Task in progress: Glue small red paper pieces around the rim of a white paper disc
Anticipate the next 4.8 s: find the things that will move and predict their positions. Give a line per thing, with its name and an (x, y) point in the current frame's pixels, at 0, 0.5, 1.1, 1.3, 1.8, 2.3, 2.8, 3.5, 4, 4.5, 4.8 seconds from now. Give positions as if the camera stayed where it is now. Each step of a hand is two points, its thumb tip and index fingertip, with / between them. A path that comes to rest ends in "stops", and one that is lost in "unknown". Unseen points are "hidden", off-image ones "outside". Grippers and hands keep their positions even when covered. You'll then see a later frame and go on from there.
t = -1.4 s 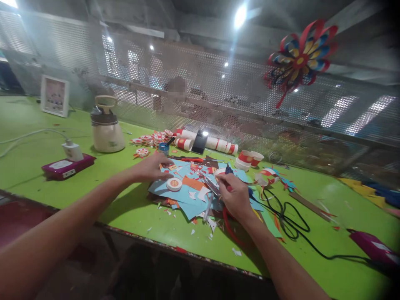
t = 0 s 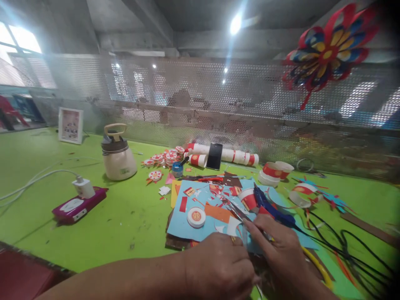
small red paper piece: (183, 204) (183, 204) (183, 204) (183, 204) (183, 204) (183, 204) (183, 204) (183, 187) (182, 173) (235, 194) (213, 179)
left hand: (257, 278)/(242, 280) (248, 261)/(236, 273) outside outside outside outside outside (188, 201)/(177, 207) (186, 180)/(179, 185) (241, 203)/(241, 198) (220, 185)/(216, 183)
right hand: (248, 223)/(253, 238) (249, 217)/(246, 217) (285, 190)/(284, 198) (275, 187)/(272, 191) (259, 204)/(259, 214) (247, 219)/(250, 226) (260, 205)/(258, 209) (269, 205)/(265, 209) (293, 200)/(288, 206) (319, 294)/(303, 279) (313, 288)/(295, 270)

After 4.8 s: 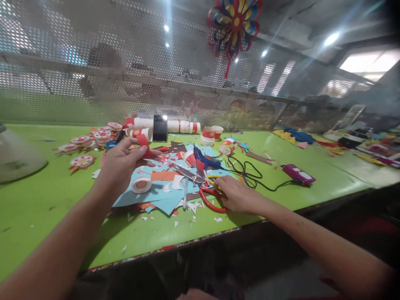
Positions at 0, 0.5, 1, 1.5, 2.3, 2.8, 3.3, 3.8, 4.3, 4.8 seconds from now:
scissors with red and yellow handles: (202, 182) (206, 183) (212, 190) (201, 183) (195, 188) (195, 189) (197, 191) stops
small red paper piece: (144, 144) (137, 145) (128, 141) (154, 155) (156, 155) (156, 157) stops
left hand: (151, 148)/(146, 147) (144, 146)/(141, 147) (134, 140)/(132, 140) (158, 155)/(151, 158) (161, 157)/(159, 161) (161, 158)/(156, 162) stops
right hand: (224, 197)/(216, 192) (226, 197)/(214, 182) (229, 222)/(213, 194) (198, 198)/(196, 188) (192, 204)/(190, 198) (195, 202)/(191, 199) (193, 206)/(191, 201) (192, 207)/(193, 201) (191, 205)/(193, 201) (193, 206)/(193, 205)

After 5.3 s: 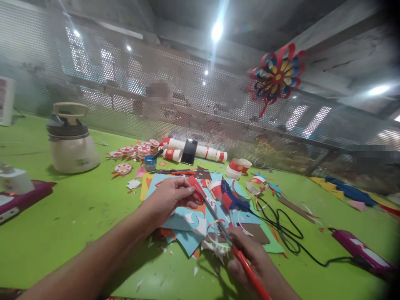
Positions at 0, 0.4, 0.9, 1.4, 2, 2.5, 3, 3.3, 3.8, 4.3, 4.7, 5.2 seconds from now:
scissors with red and yellow handles: (226, 235) (226, 237) (225, 236) (224, 237) (225, 238) (224, 237) (221, 230) (219, 222) (221, 202) (237, 204) (238, 204) (233, 207)
small red paper piece: (196, 189) (196, 189) (198, 194) (198, 196) (201, 200) (200, 199) (196, 189) (191, 187) (197, 188) (200, 189) (202, 200) hidden
left hand: (200, 189)/(196, 194) (200, 189)/(194, 195) (204, 194)/(198, 198) (203, 195)/(195, 198) (206, 199)/(200, 204) (204, 191)/(208, 187) (200, 190)/(204, 190) (200, 200)/(203, 194) (201, 191)/(197, 198) (205, 193)/(203, 194) (213, 205)/(208, 212) (212, 201)/(212, 212)
right hand: (223, 258)/(222, 254) (224, 257)/(222, 252) (223, 253)/(220, 246) (221, 252)/(219, 251) (220, 251)/(220, 251) (220, 250)/(218, 252) (217, 236)/(216, 244) (223, 226)/(225, 245) (216, 213)/(224, 219) (235, 222)/(241, 234) (229, 221)/(229, 222) (228, 218)/(225, 229)

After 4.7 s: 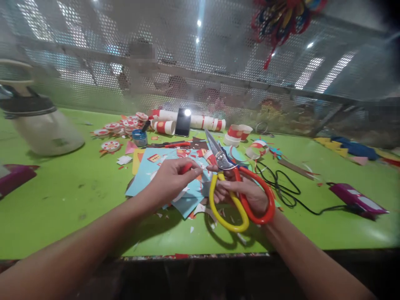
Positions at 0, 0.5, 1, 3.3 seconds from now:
scissors with red and yellow handles: (227, 166) (222, 170) (222, 168) (338, 200)
left hand: (200, 171)/(196, 179) (199, 167)/(200, 178) (193, 168)/(195, 151) unknown
right hand: (218, 184)/(217, 185) (215, 182)/(213, 193) (218, 193)/(202, 183) (317, 217)/(295, 198)

